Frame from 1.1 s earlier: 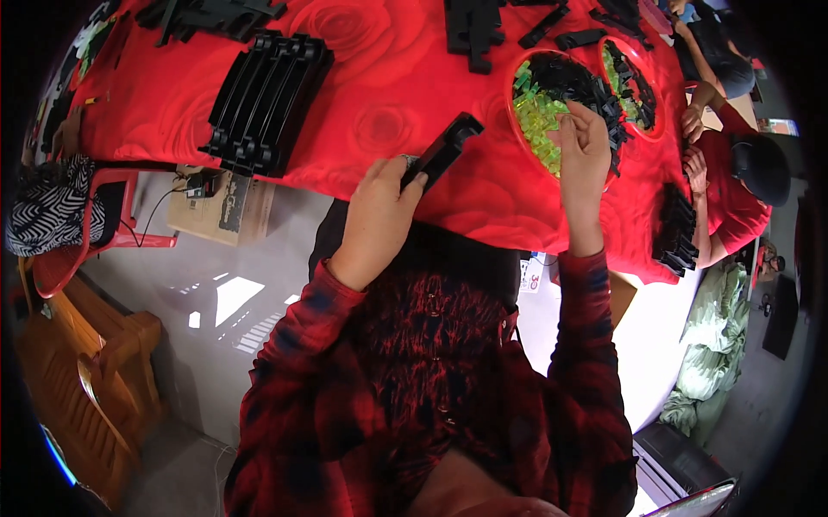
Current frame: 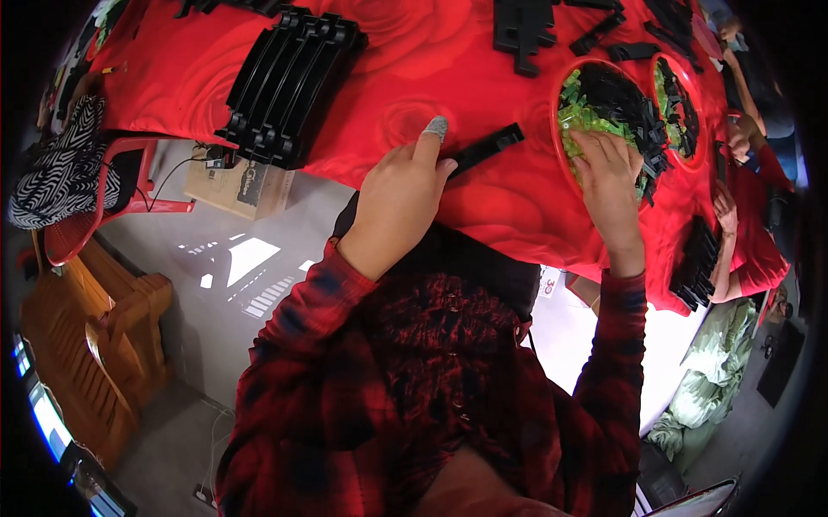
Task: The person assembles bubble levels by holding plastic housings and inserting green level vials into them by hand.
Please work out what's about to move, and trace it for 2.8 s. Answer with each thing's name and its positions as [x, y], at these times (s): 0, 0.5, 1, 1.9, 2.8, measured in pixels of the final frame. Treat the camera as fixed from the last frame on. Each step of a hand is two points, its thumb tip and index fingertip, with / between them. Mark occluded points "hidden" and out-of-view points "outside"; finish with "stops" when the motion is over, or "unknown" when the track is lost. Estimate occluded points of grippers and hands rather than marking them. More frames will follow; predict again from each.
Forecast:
small green level vial: hidden hidden [494, 153] [475, 161] hidden
left hand: [446, 168]/[439, 140] [447, 288]/[456, 277] [434, 208]/[442, 190] [428, 205]/[436, 190] [434, 204]/[444, 187]
right hand: [580, 160]/[576, 134] [587, 154]/[587, 139] [507, 164]/[506, 151] [493, 166]/[484, 156] [489, 163]/[478, 151]

